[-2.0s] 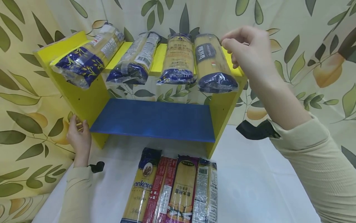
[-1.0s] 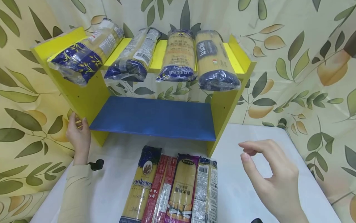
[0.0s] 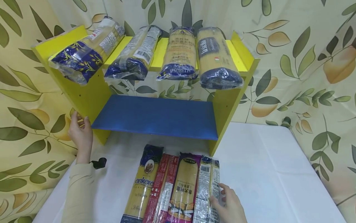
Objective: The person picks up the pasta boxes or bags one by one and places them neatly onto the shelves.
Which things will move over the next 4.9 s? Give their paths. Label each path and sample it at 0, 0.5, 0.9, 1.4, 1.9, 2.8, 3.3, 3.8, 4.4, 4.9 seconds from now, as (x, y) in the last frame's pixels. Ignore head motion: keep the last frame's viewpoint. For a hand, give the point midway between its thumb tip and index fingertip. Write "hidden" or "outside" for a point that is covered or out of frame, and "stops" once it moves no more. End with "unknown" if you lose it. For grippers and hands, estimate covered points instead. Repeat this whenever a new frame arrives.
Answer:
spaghetti pack with white barcode label: (207, 191) (206, 192) (207, 193) (207, 194) (208, 194) (189, 193) (172, 187) (151, 153) (132, 120) (125, 115)
right hand: (220, 190) (213, 188) (213, 188) (218, 192) (217, 195) (199, 194) (181, 177) (158, 141) (141, 116) (135, 109)

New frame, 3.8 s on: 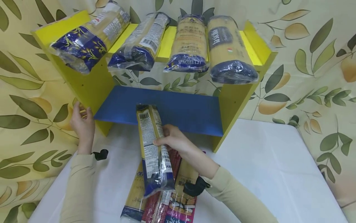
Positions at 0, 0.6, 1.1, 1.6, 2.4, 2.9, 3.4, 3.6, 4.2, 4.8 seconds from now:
spaghetti pack with white barcode label: (154, 147) (135, 113) (129, 108) (120, 106) stops
right hand: (162, 136) (145, 109) (139, 102) (131, 100) (137, 107) (143, 125) (166, 144) (173, 153) (193, 167) (206, 177)

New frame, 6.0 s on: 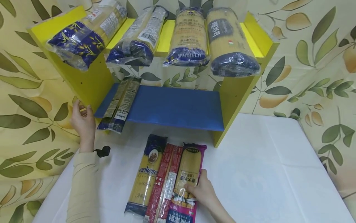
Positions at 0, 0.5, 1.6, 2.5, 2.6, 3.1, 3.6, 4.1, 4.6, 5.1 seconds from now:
pink-edged pasta pack: (187, 183) (187, 183) (185, 183) (166, 154) (164, 148) (158, 121) (151, 109) (149, 107) stops
right hand: (197, 178) (197, 178) (193, 171) (174, 142) (172, 137) (167, 114) (161, 103) (159, 100) (163, 102) (165, 110)

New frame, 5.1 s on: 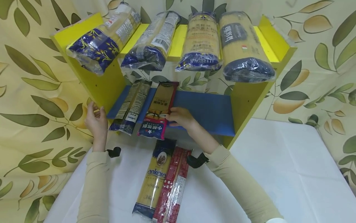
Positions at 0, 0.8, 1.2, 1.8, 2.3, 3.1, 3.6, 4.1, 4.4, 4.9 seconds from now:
red spaghetti pack: (173, 185) (173, 185) (173, 185) (173, 185) (173, 186) (172, 186) (173, 187) (174, 187) (176, 189) (177, 192)
right hand: (175, 113) (180, 137) (194, 152) (195, 177) (186, 181) (184, 176) (185, 176) (188, 176) (191, 178) (190, 178)

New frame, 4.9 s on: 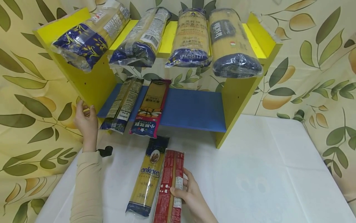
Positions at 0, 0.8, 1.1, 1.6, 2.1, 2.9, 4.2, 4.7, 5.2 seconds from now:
red spaghetti pack: (170, 189) (174, 184) (180, 176) (185, 153) (175, 120) (174, 109) stops
right hand: (183, 175) (187, 168) (190, 159) (196, 132) (191, 106) (186, 97) (186, 115) (189, 134) (185, 156)

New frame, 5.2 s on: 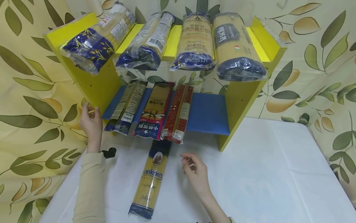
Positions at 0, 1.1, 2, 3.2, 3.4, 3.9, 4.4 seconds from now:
blue and yellow Ankara spaghetti pack: (150, 178) (150, 178) (150, 177) (156, 186) (162, 192) (178, 205) (199, 201)
right hand: (188, 158) (163, 172) (157, 166) (163, 172) (166, 178) (180, 189) (201, 183)

